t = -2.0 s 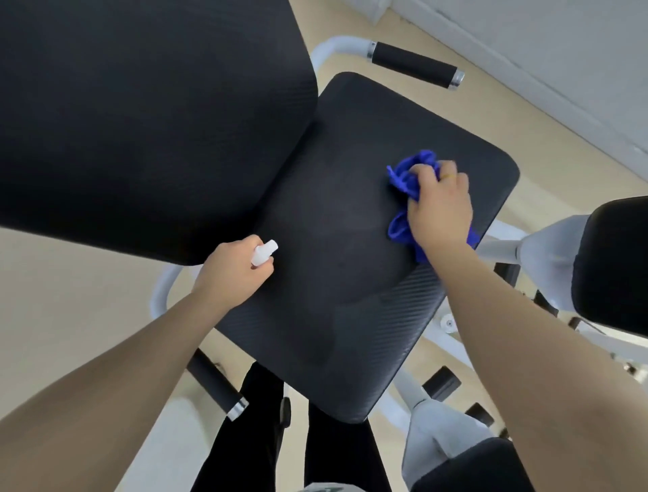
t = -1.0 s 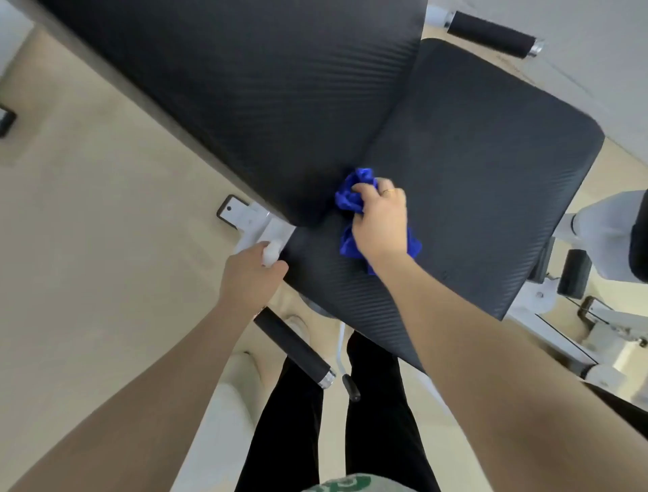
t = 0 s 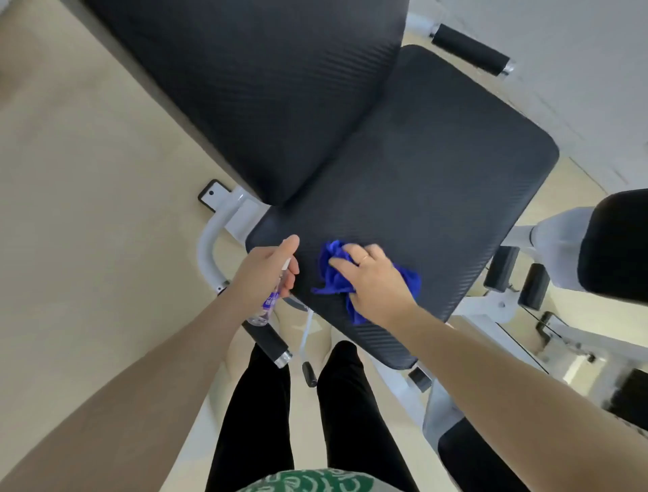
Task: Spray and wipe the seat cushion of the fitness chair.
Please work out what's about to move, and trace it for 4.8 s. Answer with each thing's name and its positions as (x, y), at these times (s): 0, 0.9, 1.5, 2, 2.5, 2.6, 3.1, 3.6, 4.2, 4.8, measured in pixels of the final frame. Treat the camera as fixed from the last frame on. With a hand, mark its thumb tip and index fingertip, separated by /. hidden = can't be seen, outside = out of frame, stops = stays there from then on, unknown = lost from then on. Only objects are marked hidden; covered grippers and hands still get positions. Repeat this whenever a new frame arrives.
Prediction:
blue cleaning cloth: (344, 276) (409, 253) (408, 319) (499, 243) (540, 242) (530, 235) (393, 302) (412, 274) (492, 207) (549, 163)
small clear spray bottle: (271, 294) (320, 309) (349, 347) (412, 302) (460, 265) (430, 286) (343, 318) (342, 324) (423, 239) (462, 188)
left hand: (295, 238)/(294, 274) (340, 257)/(335, 288) (374, 283)/(365, 320) (442, 243)/(432, 275) (486, 215)/(481, 234) (452, 236)/(450, 258) (362, 258)/(355, 296) (367, 264)/(356, 298) (431, 241)/(423, 247) (473, 183)/(464, 158)
right hand: (355, 294)/(337, 263) (419, 262)/(410, 242) (425, 328)/(408, 309) (515, 266)/(501, 242) (547, 236)/(538, 219) (537, 231)/(529, 212) (407, 309)/(393, 294) (432, 279)/(418, 265) (507, 212)/(496, 189) (562, 171)/(544, 146)

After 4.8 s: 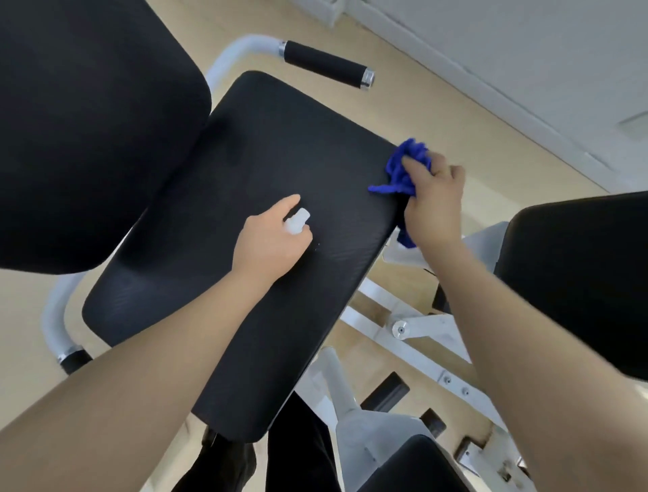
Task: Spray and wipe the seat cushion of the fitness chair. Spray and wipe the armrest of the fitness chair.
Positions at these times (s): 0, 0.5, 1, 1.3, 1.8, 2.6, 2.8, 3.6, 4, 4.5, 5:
blue cleaning cloth: (407, 180) (334, 169) (251, 128) (235, 146) (227, 146) (233, 284) (317, 213) (198, 412) (168, 317) (96, 313) (94, 323)
small clear spray bottle: (295, 224) (236, 213) (180, 201) (183, 205) (175, 214) (185, 233) (181, 243) (143, 388) (85, 408) (49, 388) (44, 387)
left hand: (301, 219)/(297, 189) (248, 216)/(258, 189) (189, 208)/(196, 202) (189, 210)/(198, 187) (180, 213)/(170, 199) (194, 234)/(182, 223) (194, 235)/(186, 237) (162, 323)/(161, 364) (95, 335)/(95, 380) (30, 322)/(52, 354) (38, 347)/(46, 386)
right hand: (420, 189)/(401, 160) (341, 180)/(332, 150) (258, 136)/(257, 123) (256, 152)/(237, 128) (234, 142)/(222, 116) (248, 295)/(231, 279) (326, 216)/(314, 190) (204, 424)/(179, 402) (176, 329)/(167, 301) (95, 322)/(85, 299) (98, 323)/(81, 305)

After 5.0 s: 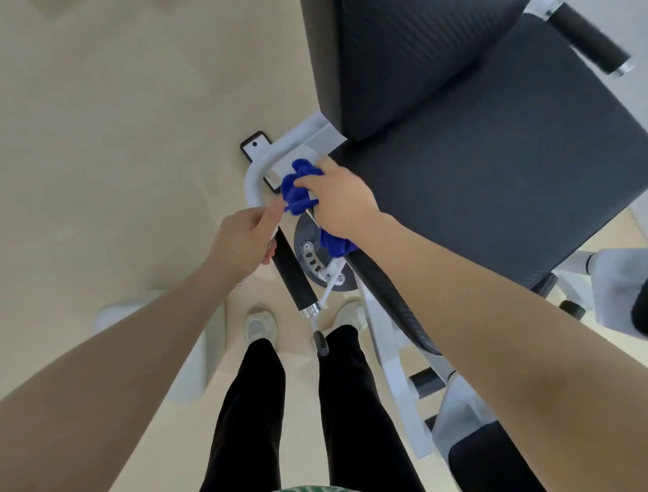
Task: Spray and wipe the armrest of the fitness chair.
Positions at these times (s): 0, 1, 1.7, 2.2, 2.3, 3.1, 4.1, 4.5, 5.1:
blue cleaning cloth: (307, 198) (280, 245) (269, 247) (263, 221) (272, 253) (300, 288) (285, 265) (295, 287) (488, 195)
small clear spray bottle: (270, 238) (226, 287) (226, 272) (215, 264) (221, 264) (243, 281) (229, 284) (227, 266) (361, 226)
left hand: (280, 197)/(271, 238) (225, 219)/(248, 245) (236, 225)/(257, 229) (226, 216)/(230, 216) (233, 221)/(242, 223) (257, 233)/(262, 242) (247, 238)/(248, 246) (255, 214)/(252, 230) (420, 155)/(390, 216)
right hand: (316, 198)/(298, 177) (284, 248)/(282, 216) (263, 220)/(273, 223) (267, 236)/(270, 190) (275, 255)/(285, 212) (275, 287)/(286, 279) (269, 260)/(274, 243) (285, 297)/(295, 262) (480, 147)/(526, 154)

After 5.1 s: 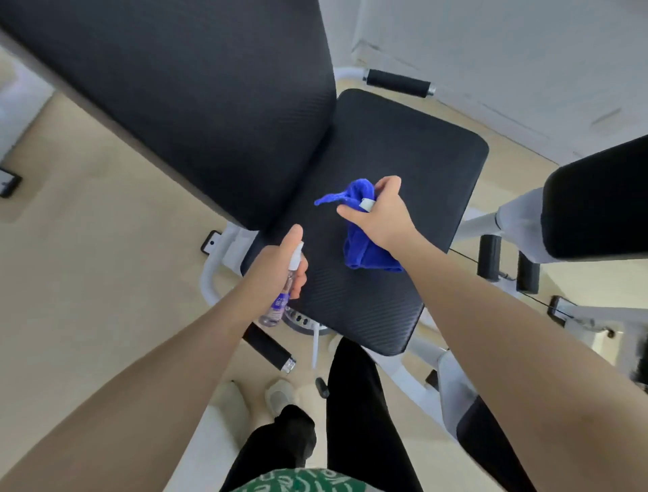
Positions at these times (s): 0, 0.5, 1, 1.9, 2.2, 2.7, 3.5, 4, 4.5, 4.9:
blue cleaning cloth: (362, 228) (434, 120) (440, 117) (413, 89) (422, 95) (417, 91) (392, 71) (403, 81) (412, 88) (374, 80)
small clear spray bottle: (282, 289) (389, 153) (392, 102) (362, 99) (362, 82) (364, 81) (364, 72) (364, 78) (360, 92) (359, 89)
left hand: (301, 227)/(298, 274) (408, 98)/(403, 132) (407, 53)/(406, 75) (366, 48)/(370, 78) (353, 62)/(366, 79) (350, 67)/(364, 80) (351, 64)/(362, 75) (351, 65)/(364, 82) (352, 68)/(364, 82) (351, 70)/(363, 82)
right hand: (339, 203)/(372, 193) (428, 112)/(450, 92) (461, 95)/(458, 108) (388, 66)/(390, 68) (426, 65)/(426, 85) (417, 69)/(419, 76) (354, 55)/(366, 67) (387, 80)/(385, 71) (410, 93)/(413, 81) (375, 84)/(369, 60)

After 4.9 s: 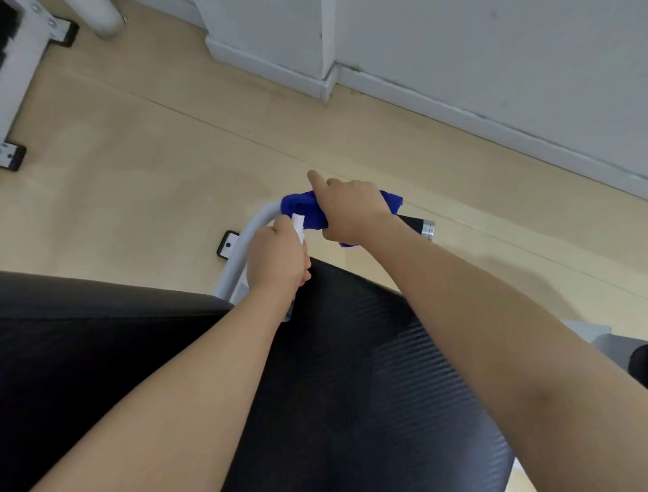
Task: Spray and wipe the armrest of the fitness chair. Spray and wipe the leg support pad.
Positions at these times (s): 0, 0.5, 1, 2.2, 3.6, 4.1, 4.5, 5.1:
blue cleaning cloth: (329, 209) (414, 250) (458, 277) outside outside outside outside outside
small clear spray bottle: (298, 259) (301, 235) (322, 256) outside outside outside outside outside
left hand: (281, 226)/(302, 247) (276, 218)/(302, 244) (299, 235)/(320, 266) outside outside outside outside outside
right hand: (331, 216)/(317, 178) (399, 246)/(404, 245) (463, 233)/(447, 243) outside outside outside outside outside

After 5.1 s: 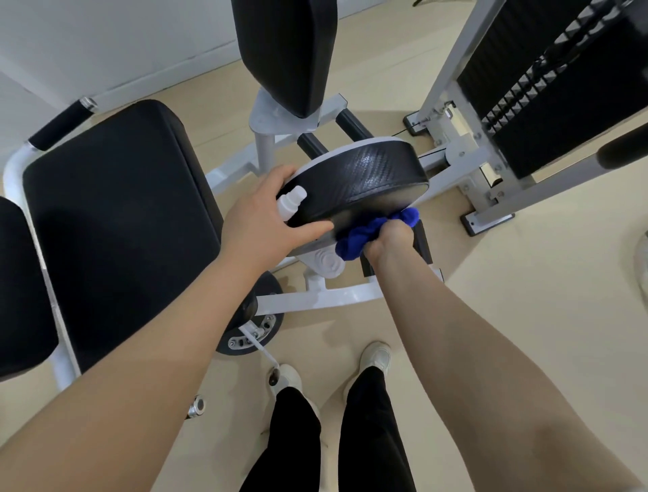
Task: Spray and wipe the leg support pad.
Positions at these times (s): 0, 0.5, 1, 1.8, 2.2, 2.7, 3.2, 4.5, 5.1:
blue cleaning cloth: (370, 232) (358, 233) (387, 222) (348, 237) (365, 217) (353, 214) (333, 229) (351, 226) (380, 227)
small clear spray bottle: (289, 205) (283, 214) (286, 199) (275, 227) (271, 217) (272, 222) (274, 201) (274, 204) (271, 207)
black oval leg support pad: (354, 193) (352, 190) (356, 186) (364, 204) (356, 208) (359, 220) (371, 201) (368, 205) (365, 201)
left hand: (329, 219)/(302, 171) (333, 223)/(296, 175) (334, 212)/(304, 173) (315, 209)/(317, 174) (311, 204)/(312, 158) (301, 208)/(314, 181) (300, 179)/(317, 151) (305, 200)/(313, 146) (301, 201)/(304, 146)
right hand: (390, 225)/(394, 223) (385, 217)/(385, 209) (380, 225)/(407, 204) (337, 223)/(329, 228) (349, 208)/(340, 212) (333, 210)/(324, 203) (304, 225)/(301, 223) (344, 217)/(332, 211) (373, 219)/(359, 213)

